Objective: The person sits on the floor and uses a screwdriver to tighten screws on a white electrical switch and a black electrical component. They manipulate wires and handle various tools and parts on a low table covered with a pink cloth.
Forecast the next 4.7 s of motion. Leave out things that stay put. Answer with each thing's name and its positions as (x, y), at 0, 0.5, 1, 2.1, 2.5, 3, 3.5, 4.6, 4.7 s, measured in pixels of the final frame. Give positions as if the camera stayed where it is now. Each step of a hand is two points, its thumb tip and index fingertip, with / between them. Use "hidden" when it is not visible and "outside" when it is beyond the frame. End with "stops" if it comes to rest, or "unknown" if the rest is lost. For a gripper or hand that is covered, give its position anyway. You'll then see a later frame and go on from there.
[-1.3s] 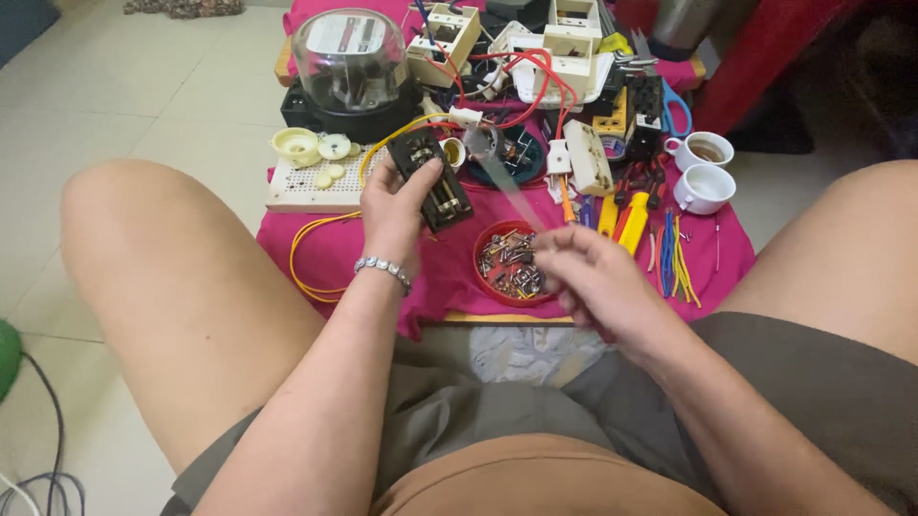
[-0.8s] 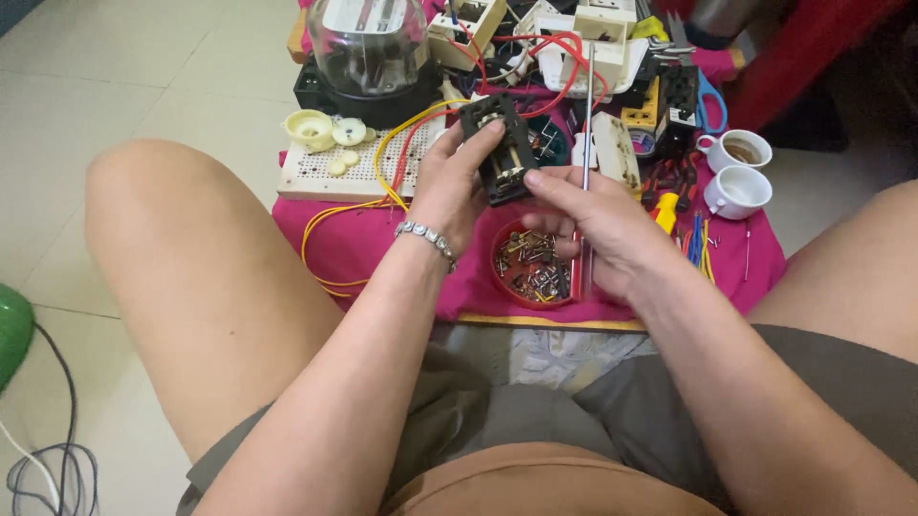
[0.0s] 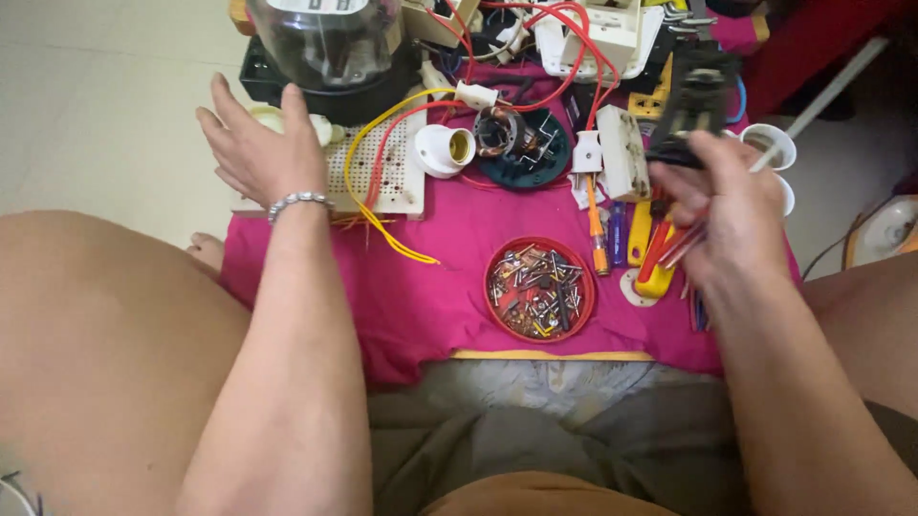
black rectangular electrical component: (694, 106) (676, 83) (633, 104) (658, 175) stops
long screwdriver with red handle: (767, 158) (744, 113) (717, 124) (585, 109) (576, 147) (638, 225) (615, 268) (578, 296) (576, 297)
white plug with red wires: (587, 152) (587, 152) (587, 152) (528, 185) (505, 219) (537, 293) (466, 215) (481, 214) (480, 215)
left hand: (294, 91)/(219, 77) (314, 115)/(271, 105) (312, 104)/(263, 98) (433, 154)/(433, 129) (532, 242)/(518, 224) (559, 357)/(564, 322) (486, 233)/(480, 214) (477, 215)/(472, 208) (506, 248)/(488, 204)
right hand: (704, 139)/(713, 139) (687, 105)/(703, 111) (661, 134)/(695, 121) (548, 114)/(551, 125) (534, 163)/(539, 173) (592, 246)/(598, 252) (579, 300)/(582, 261) (568, 319)/(573, 279) (564, 322)/(569, 281)

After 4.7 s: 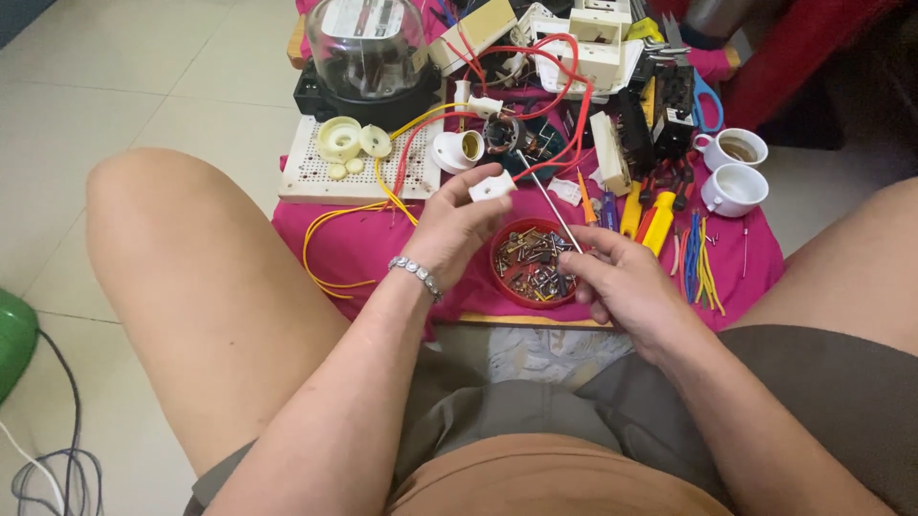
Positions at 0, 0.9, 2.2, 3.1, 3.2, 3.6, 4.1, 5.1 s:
long screwdriver with red handle: (575, 244) (578, 247) (603, 255) (570, 287) (570, 289) (568, 292) (572, 296) (561, 290)
white plug with red wires: (491, 188) (452, 186) (490, 206) (486, 203) (487, 202) (493, 200) (496, 201) (487, 192)
left hand: (515, 195)/(499, 167) (459, 192)/(451, 186) (497, 220)/(489, 204) (495, 222)/(484, 206) (495, 223)/(484, 206) (500, 217)/(491, 200) (497, 217)/(488, 205) (482, 210)/(486, 192)
right hand: (565, 261)/(569, 235) (567, 266)/(565, 249) (593, 272)/(594, 264) (581, 316)/(565, 279) (579, 308)/(569, 275) (574, 306)/(566, 283) (580, 321)/(564, 290) (574, 303)/(556, 300)

